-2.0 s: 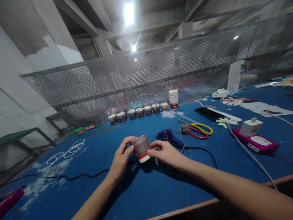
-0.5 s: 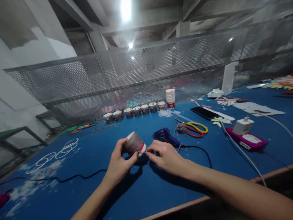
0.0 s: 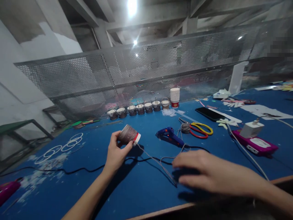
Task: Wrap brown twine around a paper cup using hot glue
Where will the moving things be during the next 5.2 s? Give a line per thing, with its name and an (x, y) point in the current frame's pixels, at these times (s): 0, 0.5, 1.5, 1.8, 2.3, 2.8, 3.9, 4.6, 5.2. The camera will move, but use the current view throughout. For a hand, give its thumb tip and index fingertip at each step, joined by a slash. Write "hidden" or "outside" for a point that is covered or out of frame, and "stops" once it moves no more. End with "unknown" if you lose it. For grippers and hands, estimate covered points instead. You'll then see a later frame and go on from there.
twine-wrapped paper cup: (130, 136) (131, 135) (135, 138) (135, 138) (135, 139) (135, 139) stops
blue hot glue gun: (168, 135) (166, 133) (160, 150) (159, 152) (162, 147) (162, 147) (164, 144) (162, 148) (163, 145)
left hand: (132, 140)/(124, 133) (132, 141)/(125, 134) (138, 145)/(130, 137) (138, 145)/(130, 137) (137, 145)/(130, 137) (137, 146)/(131, 138) (137, 150)/(130, 140) (139, 148)/(134, 139) (140, 148)/(134, 140)
right hand: (181, 180)/(175, 174) (167, 138)/(167, 137) (158, 156)/(161, 157) (158, 157)/(161, 156) (160, 152)/(164, 155) (160, 151)/(166, 154) (161, 150)/(169, 152) (158, 155)/(166, 156) (159, 151)/(167, 154)

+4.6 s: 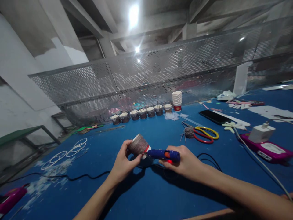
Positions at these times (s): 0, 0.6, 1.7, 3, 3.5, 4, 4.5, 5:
twine-wrapped paper cup: (140, 146) (140, 146) (140, 147) (140, 147) (138, 147) (136, 145) (136, 145) (141, 152)
blue hot glue gun: (164, 155) (166, 151) (167, 147) (168, 148) (171, 136) stops
left hand: (142, 154)/(136, 145) (142, 154)/(136, 146) (140, 155)/(135, 146) (141, 157)/(135, 147) (140, 155)/(133, 145) (138, 152)/(133, 143) (139, 154)/(133, 145) (143, 157)/(141, 149)
right hand: (161, 161)/(169, 163) (161, 158)/(170, 161) (164, 154)/(171, 158) (165, 156)/(173, 159) (166, 140)/(173, 149) (172, 131)/(174, 128) (147, 159)/(149, 158) (150, 153)/(150, 154)

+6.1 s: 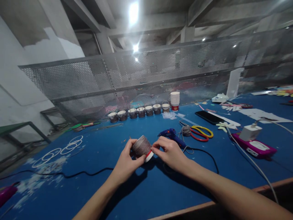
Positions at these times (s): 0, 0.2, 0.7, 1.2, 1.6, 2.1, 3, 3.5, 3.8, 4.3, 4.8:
twine-wrapped paper cup: (142, 148) (143, 148) (143, 149) (127, 136) (121, 137) stops
ball of brown twine: (186, 131) (186, 131) (186, 131) (186, 131) (186, 131) (185, 130) (198, 141) stops
long translucent glue stick: hidden hidden hidden hidden hidden hidden (189, 117) (187, 113) (195, 95) (231, 98) (219, 111)
left hand: (144, 155)/(141, 146) (144, 157)/(141, 146) (135, 144)/(137, 148) (127, 141)/(129, 143) (119, 139)/(120, 135) (126, 135)/(127, 137) (168, 158)/(177, 159) (168, 156)/(175, 156) (169, 157)/(175, 158) (174, 151)/(181, 143) (180, 155)/(183, 144)
right hand: (152, 148)/(153, 152) (153, 148)/(153, 151) (153, 146)/(153, 149) (196, 120)/(193, 122) (197, 120)/(194, 121) (186, 129)/(180, 126) (189, 112)/(187, 111) (184, 112)/(185, 112) (192, 95)/(192, 98) (203, 109)/(207, 110) (200, 116)/(203, 113)

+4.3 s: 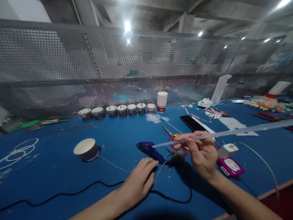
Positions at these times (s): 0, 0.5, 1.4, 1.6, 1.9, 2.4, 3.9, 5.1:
twine-wrapped paper cup: (87, 150) (87, 150) (87, 150) (87, 150) (87, 150) (87, 150) (87, 150) (99, 151)
blue hot glue gun: (149, 150) (147, 149) (146, 148) (145, 147) (145, 147) (144, 148) (142, 140) (134, 165)
long translucent glue stick: (224, 133) (207, 147) (199, 154) (199, 154) (198, 145) (194, 139) (193, 146) (177, 189)
left hand: (151, 173)/(160, 164) (157, 176)/(162, 162) (157, 177)/(161, 163) (157, 178)/(161, 163) (158, 180)/(160, 162) (158, 183)/(161, 163) (130, 181)/(136, 174) (92, 152)/(95, 152)
right hand: (189, 138)/(193, 138) (184, 145)/(188, 144) (166, 145)/(163, 145) (162, 145)/(159, 146) (157, 145)/(154, 146) (154, 143)/(154, 146) (140, 146)/(139, 145) (130, 170)/(129, 167)

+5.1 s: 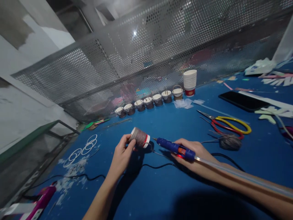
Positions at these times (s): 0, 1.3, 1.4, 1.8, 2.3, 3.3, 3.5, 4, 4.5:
twine-wrapped paper cup: (140, 138) (145, 140) (145, 141) (145, 141) (146, 142) (146, 142) stops
blue hot glue gun: (176, 149) (171, 159) (171, 157) (171, 157) (172, 159) (174, 155) (173, 159) (176, 150) (177, 148)
long translucent glue stick: (243, 175) (233, 195) (233, 193) (234, 194) (236, 196) (249, 191) (246, 198) (257, 169) (260, 164)
left hand: (135, 139)/(137, 139) (147, 149)/(146, 142) (147, 149)/(146, 141) (148, 149)/(146, 143) (148, 149)/(145, 146) (148, 150)/(146, 149) (149, 150)/(146, 148) (149, 152)/(147, 147) (149, 153)/(148, 148)
right hand: (174, 154)/(172, 151) (172, 163)/(170, 160) (172, 162)/(170, 158) (172, 162)/(171, 159) (172, 162)/(173, 160) (171, 160)/(175, 159) (171, 163)/(175, 161) (171, 154)/(181, 158) (172, 154)/(182, 158)

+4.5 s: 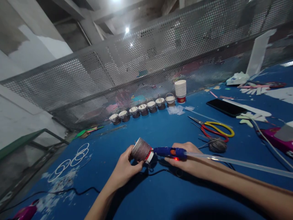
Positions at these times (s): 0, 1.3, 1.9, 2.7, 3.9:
twine-wrapped paper cup: (142, 150) (140, 150) (134, 147) (136, 148) (141, 153)
blue hot glue gun: (170, 153) (171, 139) (167, 122) hidden (157, 129)
long translucent glue stick: (236, 162) (234, 120) (211, 112) hidden (202, 131)
left hand: (143, 160)/(143, 154) (141, 159)/(140, 153) (137, 154)/(134, 151) (138, 155)/(135, 153) (146, 165)/(148, 151)
right hand: (166, 159)/(175, 163) (167, 144)/(176, 150) (161, 122)/(167, 129) unknown

